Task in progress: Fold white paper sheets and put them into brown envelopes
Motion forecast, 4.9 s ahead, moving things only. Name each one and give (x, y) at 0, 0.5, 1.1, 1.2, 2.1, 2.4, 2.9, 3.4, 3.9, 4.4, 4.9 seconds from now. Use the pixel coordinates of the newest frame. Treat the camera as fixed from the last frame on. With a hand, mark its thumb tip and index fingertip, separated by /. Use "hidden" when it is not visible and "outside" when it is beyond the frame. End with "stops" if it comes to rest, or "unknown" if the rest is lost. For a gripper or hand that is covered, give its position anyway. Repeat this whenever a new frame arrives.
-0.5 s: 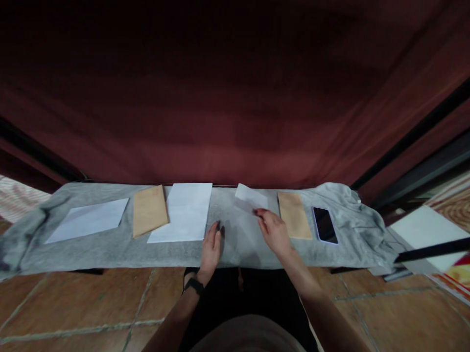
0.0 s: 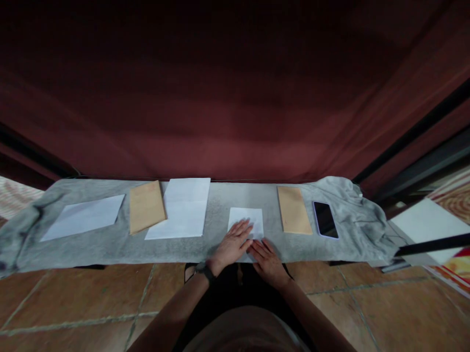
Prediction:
small white paper sheet: (245, 231) (244, 233) (246, 229) (245, 227) (245, 222) stops
left hand: (251, 241)/(254, 229) (237, 226)/(239, 216) (226, 247)/(235, 243) (228, 246)/(234, 242) (230, 223)/(230, 227) (230, 220)/(229, 222) (230, 220)/(228, 221) (231, 220)/(228, 221) (231, 220)/(229, 221) (253, 225)/(252, 217) (240, 229)/(236, 215)
right hand: (257, 261)/(246, 250) (264, 259)/(251, 245) (267, 247)/(258, 241) (266, 246)/(259, 241) (262, 225)/(263, 226) (261, 221)/(263, 223) (249, 226)/(248, 216) (248, 230)/(250, 217) (248, 229)/(251, 216) (249, 232)/(250, 218) (261, 229)/(261, 217)

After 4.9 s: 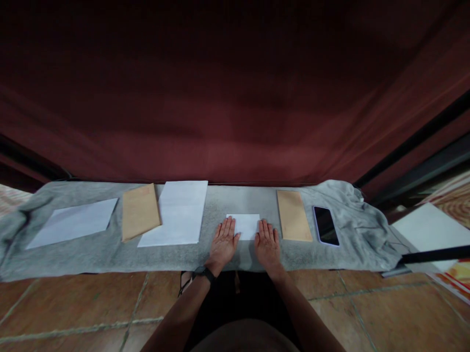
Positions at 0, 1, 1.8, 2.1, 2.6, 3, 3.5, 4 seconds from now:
left hand: (238, 235)/(234, 220) (239, 231)/(234, 217) (266, 240)/(267, 228) (264, 233)/(263, 219) (258, 235)/(260, 223) (251, 249)/(251, 231) (247, 252)/(246, 233) (238, 246)/(233, 229)
right hand: (259, 236)/(260, 222) (252, 229)/(254, 216) (251, 255)/(249, 240) (250, 254)/(249, 242) (254, 254)/(252, 242) (255, 255)/(254, 241) (246, 240)/(242, 228) (254, 233)/(258, 219)

